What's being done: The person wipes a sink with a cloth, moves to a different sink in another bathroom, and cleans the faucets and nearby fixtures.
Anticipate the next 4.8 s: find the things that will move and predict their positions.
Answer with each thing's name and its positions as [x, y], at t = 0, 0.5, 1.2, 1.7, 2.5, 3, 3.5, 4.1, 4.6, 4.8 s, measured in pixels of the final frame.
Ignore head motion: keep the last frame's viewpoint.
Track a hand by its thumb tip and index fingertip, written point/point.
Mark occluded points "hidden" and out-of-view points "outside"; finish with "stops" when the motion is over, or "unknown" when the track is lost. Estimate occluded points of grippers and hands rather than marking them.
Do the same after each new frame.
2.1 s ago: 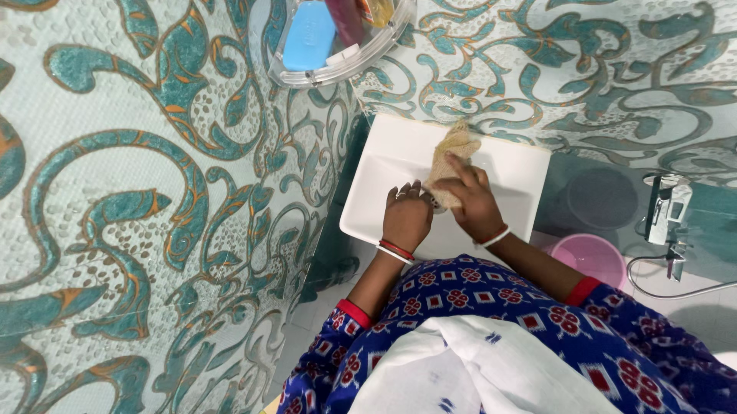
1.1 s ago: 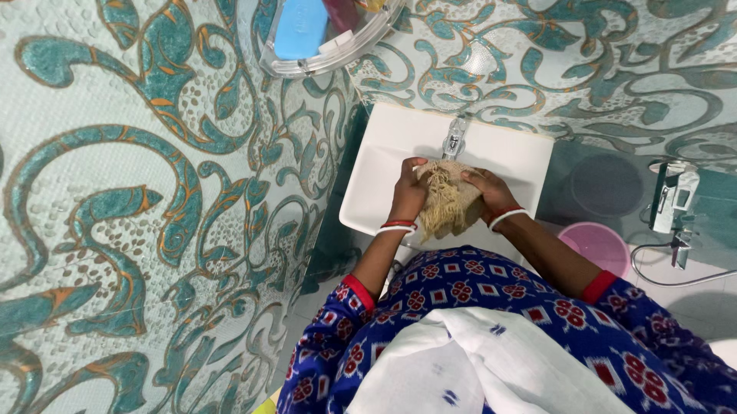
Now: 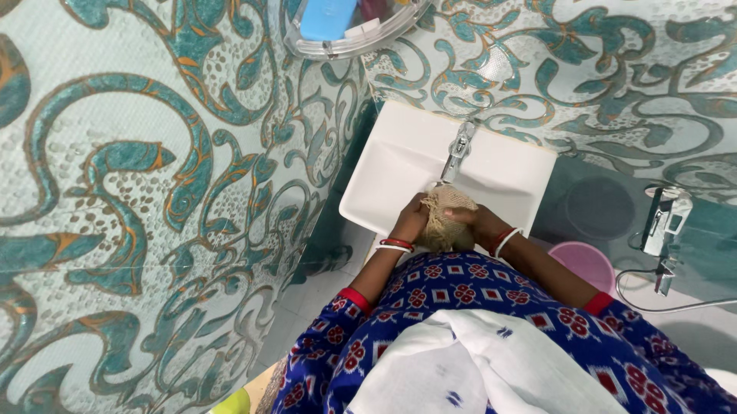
beige woven cloth: [446, 216] [492, 118] [464, 128] [446, 215] [476, 150] [478, 205] [470, 202] [503, 155] [552, 172] [519, 159]
left hand: [424, 200]/[428, 192] [431, 153]/[433, 137] [440, 225]/[446, 215] [424, 212]/[428, 199] [431, 158]/[450, 130] [466, 146]/[473, 124] [467, 153]/[481, 137] [465, 151]/[486, 131] [463, 154]/[479, 141] [468, 156]/[483, 148]
right hand: [451, 206]/[443, 203] [488, 145]/[500, 121] [465, 133]/[481, 117] [448, 204]/[448, 192] [498, 164]/[494, 134] [487, 207]/[488, 187] [476, 202]/[485, 179] [499, 186]/[497, 168] [543, 190]/[559, 169] [502, 179]/[505, 155]

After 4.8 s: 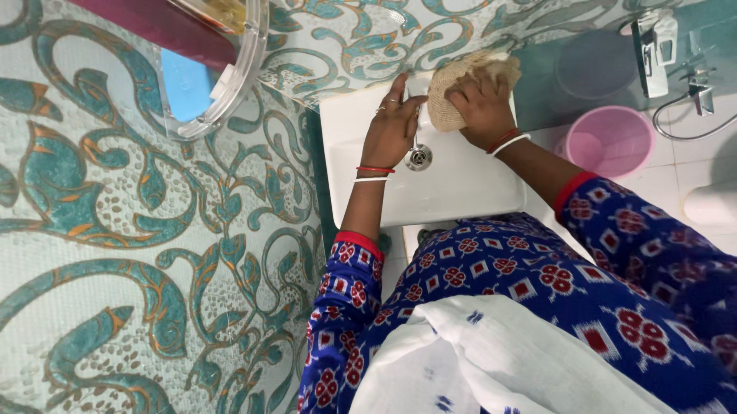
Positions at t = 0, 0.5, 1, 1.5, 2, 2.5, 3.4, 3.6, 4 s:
beige woven cloth: [465, 89] [439, 157] [450, 174] [497, 102] [480, 95] [461, 89] [500, 121] [506, 162] [502, 146]
right hand: [461, 118]/[449, 94] [440, 164]/[425, 160] [465, 199]/[468, 191] [477, 139]/[497, 109] [392, 176]/[393, 172] [456, 129]/[457, 97] [492, 142]/[509, 99] [497, 186]/[514, 145] [506, 172]/[522, 135]

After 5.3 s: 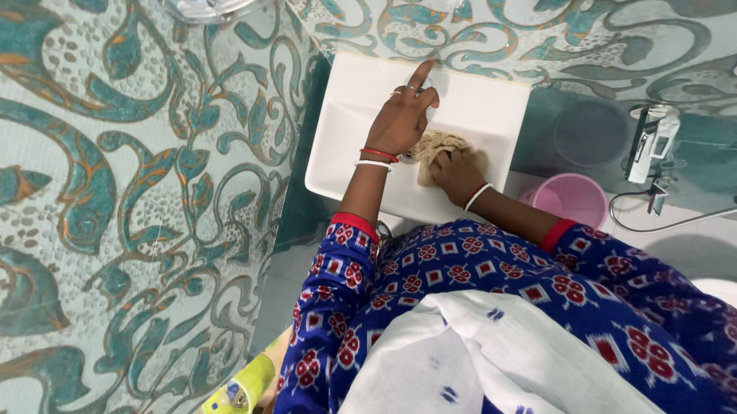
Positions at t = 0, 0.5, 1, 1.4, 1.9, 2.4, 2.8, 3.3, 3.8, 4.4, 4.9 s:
beige woven cloth: [446, 154] [436, 155] [373, 144] [345, 142] [301, 155] [348, 83] [373, 138] [342, 164] [440, 195] [509, 133] [490, 247]
left hand: [417, 115]/[428, 106] [421, 114]/[439, 96] [397, 208]/[409, 187] [350, 235]/[357, 217] [340, 240]/[354, 225] [336, 247]/[349, 231] [322, 249]/[336, 234] [328, 238]/[342, 225] [371, 206]/[379, 189] [391, 215]/[390, 194] [392, 215]/[390, 193]
right hand: [441, 178]/[436, 168] [439, 172]/[429, 159] [373, 162]/[374, 133] [353, 162]/[343, 137] [305, 155]/[299, 127] [347, 100]/[333, 80] [370, 167]/[360, 138] [332, 197]/[325, 178] [429, 222]/[437, 208] [500, 158]/[508, 139] [492, 254]/[496, 236]

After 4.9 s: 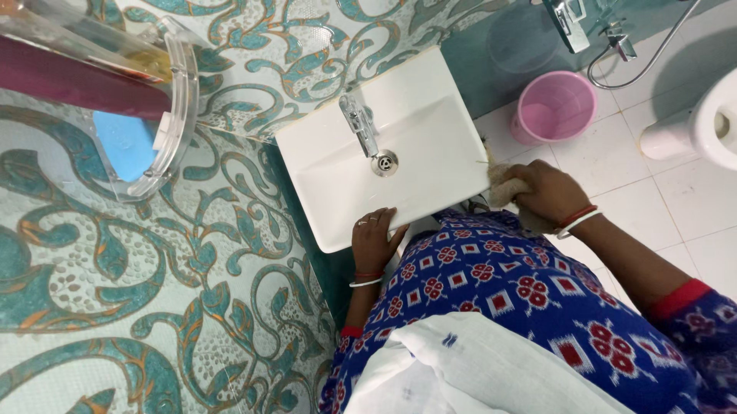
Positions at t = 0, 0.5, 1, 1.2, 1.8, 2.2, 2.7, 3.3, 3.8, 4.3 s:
beige woven cloth: [506, 190] [386, 94] [484, 92] [465, 63] [451, 98] [480, 167] [472, 178] [402, 161] [339, 206] [325, 207]
left hand: [406, 225]/[391, 209] [404, 225]/[390, 209] [409, 225]/[387, 206] [411, 224]/[386, 208] [412, 222]/[386, 209] [412, 223]/[387, 213] [411, 222]/[389, 211] [401, 247]/[383, 220] [406, 268]/[384, 249] [386, 290]/[382, 275]
right hand: [511, 194]/[503, 177] [383, 113]/[369, 105] [478, 85]/[478, 68] [464, 75]/[460, 54] [458, 129]/[445, 102] [484, 192]/[477, 165] [488, 215]/[467, 185] [417, 177]/[401, 157] [358, 223]/[342, 216] [360, 220]/[326, 222]

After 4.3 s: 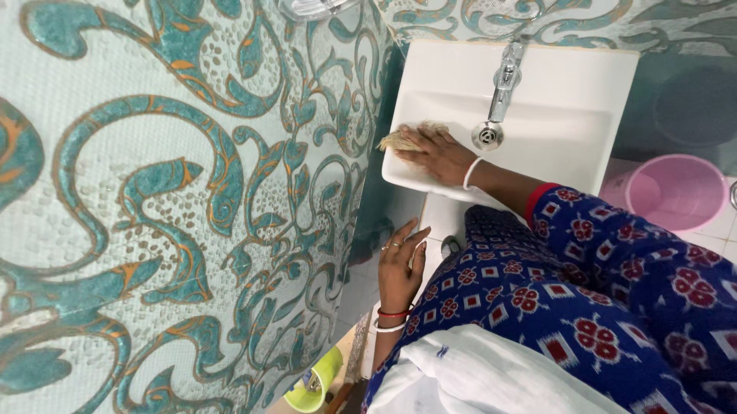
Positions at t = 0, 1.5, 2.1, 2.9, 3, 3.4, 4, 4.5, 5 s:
beige woven cloth: [409, 140] [484, 240] [495, 185] [499, 141] [465, 149] [421, 153] [561, 176] [523, 198] [626, 174]
left hand: [422, 245]/[427, 231] [459, 241]/[461, 197] [461, 192]/[459, 166] [429, 239]/[432, 224] [424, 242]/[427, 228] [432, 248]/[435, 236] [453, 267]/[462, 254] [483, 277]/[495, 269] [461, 267]/[475, 259]
right hand: [429, 172]/[401, 153] [504, 209]/[475, 205] [495, 195]/[497, 161] [461, 171]/[456, 147] [447, 175]/[429, 158] [410, 181]/[401, 158] [529, 181]/[543, 160] [514, 217]/[502, 202] [612, 204]/[617, 181]

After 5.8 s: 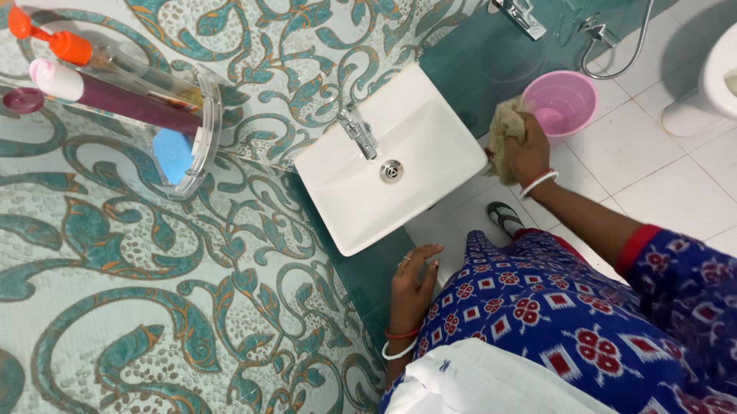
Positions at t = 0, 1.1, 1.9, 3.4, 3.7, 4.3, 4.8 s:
beige woven cloth: [506, 136] [451, 98] [457, 206] [379, 231] [503, 171] [651, 5] outside
left hand: [437, 261]/[438, 248] [424, 257]/[425, 245] [460, 268]/[453, 254] [428, 310]/[420, 290] [465, 246]/[457, 224] outside outside
right hand: [508, 135]/[511, 114] [440, 103]/[449, 109] [464, 188]/[454, 190] [398, 241]/[380, 230] [510, 172]/[506, 160] [661, 22]/outside outside

